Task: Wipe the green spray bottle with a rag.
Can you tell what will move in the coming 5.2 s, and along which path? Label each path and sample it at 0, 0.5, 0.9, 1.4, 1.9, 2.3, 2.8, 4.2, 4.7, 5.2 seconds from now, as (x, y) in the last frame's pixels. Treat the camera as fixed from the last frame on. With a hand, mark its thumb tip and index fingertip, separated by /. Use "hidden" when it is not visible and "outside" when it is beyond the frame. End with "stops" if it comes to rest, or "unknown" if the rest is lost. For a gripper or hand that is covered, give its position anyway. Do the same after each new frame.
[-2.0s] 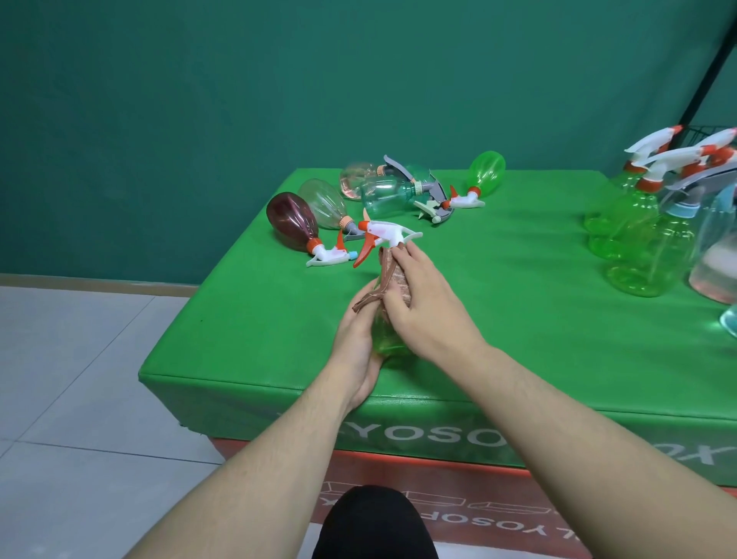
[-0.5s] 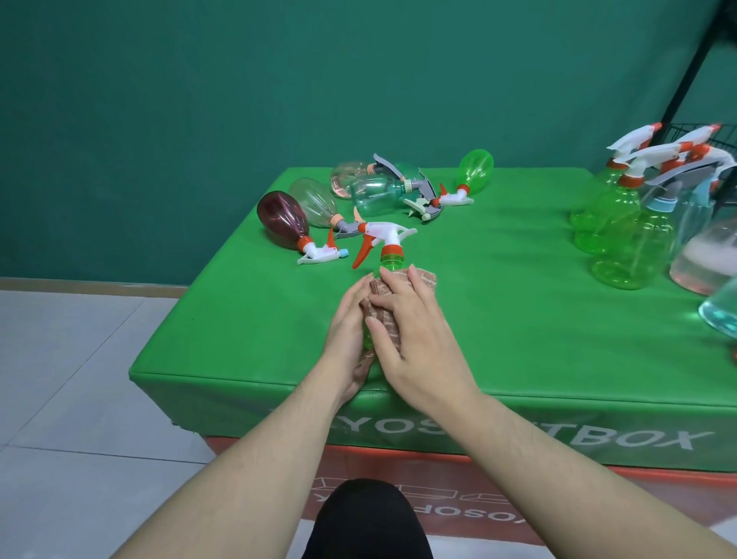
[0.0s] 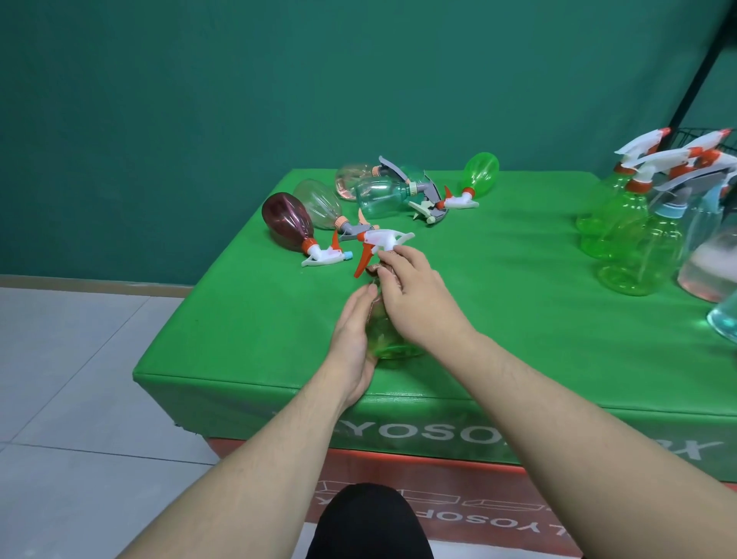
brown striped rag: (380, 279) (378, 298) (396, 317) (398, 301) (377, 292) (391, 300) (394, 311) (392, 308) (394, 299) (380, 291)
left hand: (377, 291)/(387, 286) (377, 286)/(389, 281) (371, 283)/(381, 291) (378, 292)/(395, 293) (367, 292)/(391, 286) (364, 293)/(391, 295) (380, 280)/(382, 289) (364, 282)/(380, 293) (384, 283)/(394, 291) (369, 289)/(396, 287)
right hand: (380, 269)/(376, 252) (382, 298)/(377, 272) (387, 345)/(376, 305) (388, 323)/(377, 285) (382, 283)/(376, 259) (386, 323)/(378, 285) (383, 340)/(372, 298) (381, 343)/(368, 308) (382, 331)/(372, 292) (378, 280)/(374, 258)

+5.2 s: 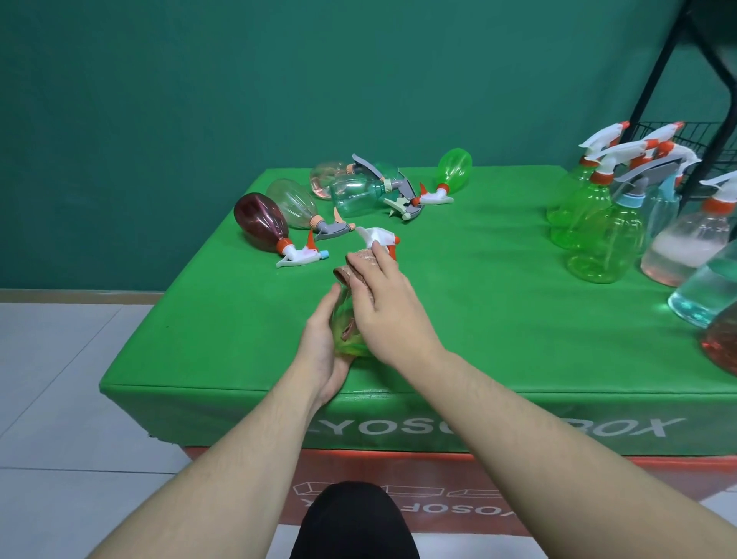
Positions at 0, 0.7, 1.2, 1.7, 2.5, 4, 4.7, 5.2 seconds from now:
green spray bottle with white and orange trigger: (354, 305) (364, 290) (364, 305) (353, 306) (354, 285) (410, 263) (561, 255) (636, 264)
brown striped rag: (354, 288) (368, 306) (370, 291) (357, 283) (362, 299) (445, 288) (596, 351) (667, 362)
left hand: (344, 287)/(371, 284) (358, 279)/(357, 288) (362, 285)/(379, 284) (345, 287)/(372, 286) (345, 277)/(362, 289) (422, 254)/(448, 272) (596, 271)/(530, 239) (664, 290)/(610, 245)
right hand: (351, 278)/(347, 256) (362, 343)/(348, 305) (369, 292)/(365, 261) (354, 296)/(352, 267) (354, 335)/(339, 293) (469, 266)/(445, 266) (631, 296)/(611, 290) (700, 310)/(680, 299)

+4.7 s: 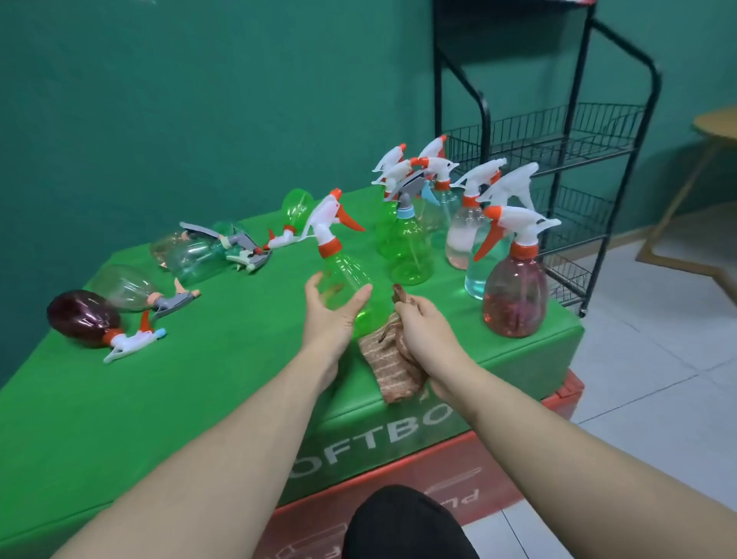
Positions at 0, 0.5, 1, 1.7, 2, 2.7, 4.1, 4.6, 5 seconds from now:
green spray bottle with white and orange trigger: (347, 280) (415, 267) (422, 266) stops
green spray bottle with white and orange trigger: (296, 214) (296, 214) (296, 214) (296, 214) (296, 214) (305, 223) (272, 345) (228, 374) (209, 393)
brown striped rag: (391, 356) (445, 347) (415, 351) (311, 301) (314, 276) (323, 280) (345, 379) (328, 374) (255, 348)
left hand: (373, 287)/(327, 270) (440, 283)/(399, 255) (389, 282)/(371, 269) (260, 295)/(255, 273) (289, 261)/(285, 237) (311, 247)/(309, 248) (241, 357)/(292, 325) (222, 405)/(236, 346) (206, 438)/(210, 360)
right hand: (400, 302)/(394, 298) (452, 297)/(445, 289) (417, 302)/(410, 293) (304, 264)/(302, 256) (307, 253)/(305, 244) (316, 262)/(316, 250) (328, 337)/(324, 321) (312, 330)/(316, 312) (250, 322)/(244, 336)

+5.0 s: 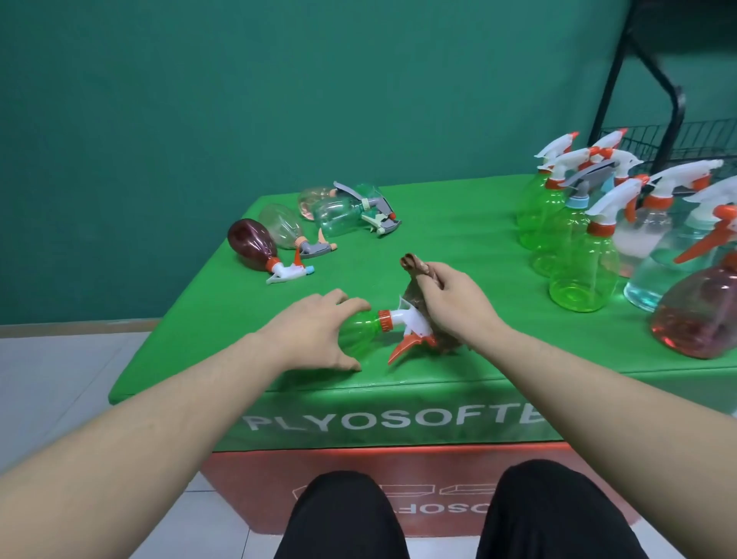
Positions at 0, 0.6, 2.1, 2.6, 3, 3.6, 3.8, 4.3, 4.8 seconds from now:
green spray bottle with white and orange trigger: (362, 328) (359, 323) (353, 316) (338, 304) (354, 305) (351, 322) (354, 325) stops
brown striped rag: (421, 297) (400, 316) (391, 296) (419, 309) (414, 302) (359, 254) (347, 248) (338, 252) (343, 268)
left hand: (363, 363)/(370, 299) (362, 351)/(366, 293) (363, 343)/(358, 289) (358, 326)/(342, 278) (371, 297)/(355, 268) (357, 300)/(348, 277) (356, 294)/(352, 280) (351, 292)/(355, 282) (363, 297)/(363, 287)
right hand: (423, 273)/(414, 284) (412, 329)/(393, 305) (394, 295)/(382, 284) (425, 282)/(406, 281) (420, 264)/(405, 272) (357, 258)/(350, 255) (340, 256)/(338, 235) (328, 273)/(316, 245) (351, 289)/(337, 283)

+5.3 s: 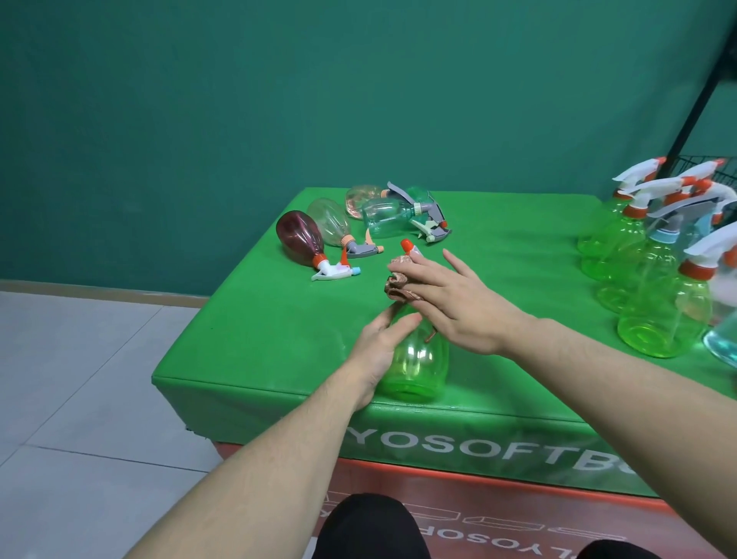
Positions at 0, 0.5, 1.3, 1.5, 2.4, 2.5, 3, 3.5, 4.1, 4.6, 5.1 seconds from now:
green spray bottle with white and orange trigger: (413, 341) (412, 334) (414, 337) (412, 333) (388, 317) (390, 315) (400, 321) (400, 322) (399, 322) (397, 315) (394, 313)
brown striped rag: (400, 286) (449, 309) (437, 301) (447, 318) (397, 280) (399, 276) (389, 280) (394, 285) (397, 314) (402, 334) (389, 310)
left hand: (424, 310)/(415, 295) (414, 306)/(409, 294) (416, 313)/(411, 304) (411, 310)/(407, 301) (377, 307)/(403, 310) (381, 300)/(403, 302) (389, 299)/(399, 301) (372, 295)/(404, 302) (374, 297)/(408, 310) (385, 300)/(393, 302) (378, 307)/(404, 304)
right hand: (415, 297)/(389, 281) (453, 294)/(442, 282) (435, 273)/(421, 297) (451, 280)/(435, 295) (400, 281)/(392, 265) (403, 277)/(395, 265) (392, 280)/(387, 279) (384, 288)/(373, 287) (396, 341)/(377, 330) (389, 351)/(401, 319) (380, 318)/(390, 274)

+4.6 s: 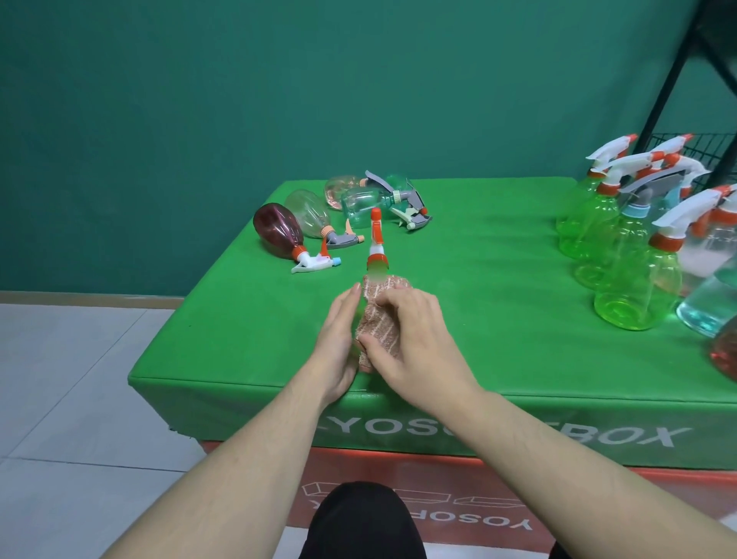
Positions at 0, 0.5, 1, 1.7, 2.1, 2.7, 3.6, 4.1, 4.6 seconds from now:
green spray bottle with white and orange trigger: (377, 302) (373, 299) (366, 302) (369, 301) (366, 307) stops
brown striped rag: (379, 319) (366, 296) (363, 283) (375, 315) (358, 293) (356, 291) (368, 307) (348, 283) (354, 299)
left hand: (363, 286)/(373, 289) (357, 294)/(383, 291) (353, 292)/(380, 289) (351, 282)/(389, 298) (355, 288)/(387, 285) (349, 288)/(379, 291) (348, 291)/(380, 299) (349, 295)/(373, 289) (350, 292)/(377, 289)
right hand: (366, 336)/(378, 304) (357, 305)/(366, 260) (355, 285)/(362, 250) (357, 345)/(351, 305) (362, 283)/(359, 250) (361, 292)/(355, 272) (355, 334)/(347, 306) (352, 267)/(348, 252) (360, 298)/(355, 278)

